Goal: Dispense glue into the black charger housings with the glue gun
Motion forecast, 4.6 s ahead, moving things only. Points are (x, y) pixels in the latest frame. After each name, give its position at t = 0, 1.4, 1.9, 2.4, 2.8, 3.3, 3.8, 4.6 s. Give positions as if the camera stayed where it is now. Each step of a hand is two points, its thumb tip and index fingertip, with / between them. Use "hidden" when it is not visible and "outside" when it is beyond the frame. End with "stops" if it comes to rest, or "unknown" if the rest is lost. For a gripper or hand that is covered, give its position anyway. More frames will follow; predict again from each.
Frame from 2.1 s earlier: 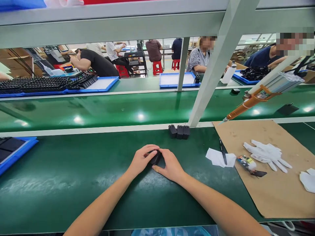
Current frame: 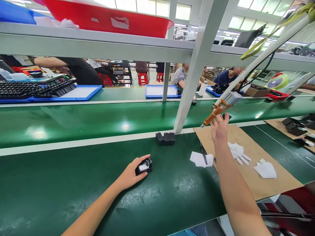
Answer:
gold glue gun: (221, 108) (188, 123) (188, 123) (187, 126) (187, 126) (189, 119) stops
black charger housing: (144, 167) (138, 164) (139, 162) (146, 166) (145, 166) (141, 162) (142, 163) (135, 161)
left hand: (145, 172)/(149, 155) (142, 167)/(139, 155) (143, 165)/(141, 154) (150, 169)/(147, 156) (150, 168)/(147, 156) (144, 163)/(146, 151) (148, 163)/(150, 157) (134, 149)/(139, 149)
right hand: (218, 116)/(228, 110) (168, 132)/(166, 129) (169, 133)/(166, 126) (167, 138)/(164, 130) (174, 140)/(166, 128) (182, 123)/(170, 121) (181, 121)/(172, 120) (181, 120)/(174, 120)

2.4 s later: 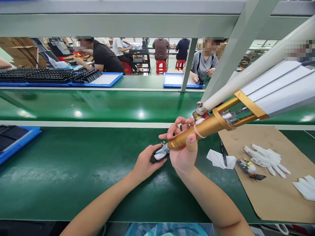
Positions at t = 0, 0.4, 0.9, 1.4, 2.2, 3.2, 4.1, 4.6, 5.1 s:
gold glue gun: (219, 121) (219, 120) (218, 112) (219, 111) (220, 110) (222, 108) (254, 114) (255, 111) (254, 111)
black charger housing: (159, 154) (158, 155) (154, 149) (156, 151) (150, 148) (149, 153) (162, 138) stops
black charger housing: hidden hidden hidden hidden hidden (183, 114) (183, 114) (162, 113) (164, 118)
left hand: (164, 158)/(162, 146) (163, 158)/(161, 146) (158, 151)/(160, 141) (162, 153)/(164, 147) (149, 137)/(154, 138) (145, 146)/(151, 142) (167, 137)/(164, 125) (165, 119)/(163, 111) (165, 123)/(164, 115)
right hand: (190, 132)/(186, 122) (199, 136)/(189, 120) (208, 116)/(193, 113) (206, 114)/(194, 111) (205, 112)/(196, 112) (202, 112)/(201, 114) (233, 128)/(231, 129) (234, 129)/(231, 130) (232, 129)/(228, 131)

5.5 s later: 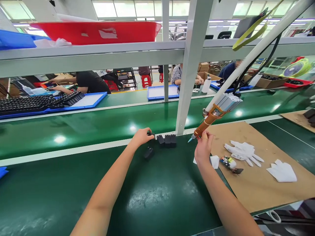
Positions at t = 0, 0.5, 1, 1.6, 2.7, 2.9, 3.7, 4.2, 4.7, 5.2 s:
gold glue gun: (212, 117) (212, 117) (217, 114) (212, 112) stops
black charger housing: (149, 153) (149, 153) (148, 156) (163, 175) (167, 177) (164, 177) (165, 180) (163, 179) (168, 171) (163, 173)
black charger housing: (151, 135) (161, 141) stops
left hand: (152, 137)/(152, 134) (161, 137)/(160, 134) (152, 165)/(152, 148) (157, 186)/(161, 162) (152, 168)/(155, 152) (152, 167)/(155, 153) (169, 188)/(164, 166) (168, 186)/(164, 166) (166, 184)/(166, 165) (165, 184)/(164, 162)
right hand: (205, 133)/(203, 134) (206, 133)/(204, 133) (201, 136)/(204, 134) (162, 182)/(162, 174) (169, 183)/(164, 178) (169, 180)/(167, 170) (167, 171)/(156, 181) (168, 170)/(156, 186) (168, 175)/(170, 165) (166, 179)/(166, 171)

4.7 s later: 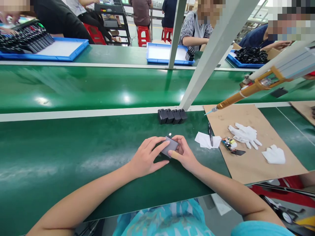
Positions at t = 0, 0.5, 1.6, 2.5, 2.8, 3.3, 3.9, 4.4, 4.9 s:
black charger housing: (169, 147) (162, 148) (161, 152) (159, 154) (160, 155) (144, 131) (131, 123) stops
black charger housing: (162, 116) (162, 116) (162, 116) (162, 116) (162, 116) (162, 116) (160, 137) (161, 145) (163, 147)
left hand: (167, 160)/(169, 142) (165, 159)/(166, 138) (157, 149)/(162, 142) (164, 154)/(166, 151) (163, 157)/(168, 150) (147, 134)/(148, 121) (153, 143)/(147, 123) (161, 150)/(160, 132) (164, 154)/(164, 139)
right hand: (170, 152)/(172, 142) (166, 155)/(166, 147) (165, 158)/(164, 147) (163, 160)/(163, 147) (163, 159)/(163, 145) (174, 139)/(170, 124) (157, 144)/(153, 122) (264, 99)/(274, 93) (237, 97)/(236, 88)

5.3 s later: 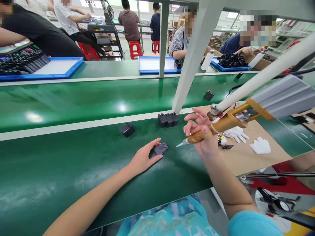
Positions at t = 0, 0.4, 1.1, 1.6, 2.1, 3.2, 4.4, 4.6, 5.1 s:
gold glue gun: (227, 122) (208, 106) (211, 103) (201, 109) (205, 113) hidden (211, 109) (212, 108) (211, 106)
black charger housing: (161, 149) (157, 153) (155, 153) (149, 151) (148, 155) (158, 161) (148, 147) (150, 149) (152, 148)
left hand: (160, 155)/(159, 139) (154, 151)/(156, 139) (157, 158)/(157, 147) (152, 153)/(149, 144) (153, 158)/(149, 149) (163, 164)/(160, 153) (150, 144)/(153, 138) (154, 149)/(155, 143) (156, 150)/(157, 143)
right hand: (203, 126)/(195, 110) (179, 114)/(178, 106) (189, 122)/(180, 112) (186, 130)/(179, 118) (186, 132)/(181, 125) (193, 148)/(179, 137) (209, 119)/(180, 110) stops

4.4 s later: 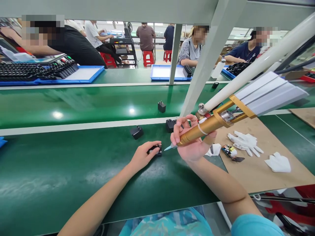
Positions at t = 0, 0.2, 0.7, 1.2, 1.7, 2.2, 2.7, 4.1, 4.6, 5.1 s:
gold glue gun: (217, 121) (217, 120) (216, 118) (213, 120) (213, 119) (215, 111) (216, 110) (213, 111) stops
black charger housing: (137, 132) (137, 132) (137, 132) (136, 131) (145, 136) (146, 143) (129, 132) (117, 130) stops
black charger housing: (156, 150) (157, 152) (159, 152) (138, 137) (136, 136) (135, 144) (136, 136) (152, 144) (155, 146) (155, 147)
left hand: (158, 148)/(161, 143) (161, 153)/(163, 148) (162, 154)/(164, 147) (145, 136)/(144, 130) (131, 126)/(139, 123) (128, 134)/(138, 131) (133, 132)/(134, 126) (155, 151)/(159, 137) (158, 142)/(161, 141) (156, 148)/(157, 141)
right hand: (216, 128)/(188, 118) (216, 128)/(189, 117) (216, 128)/(188, 117) (209, 134)/(187, 117) (201, 132)/(189, 116) (187, 118)/(196, 112) stops

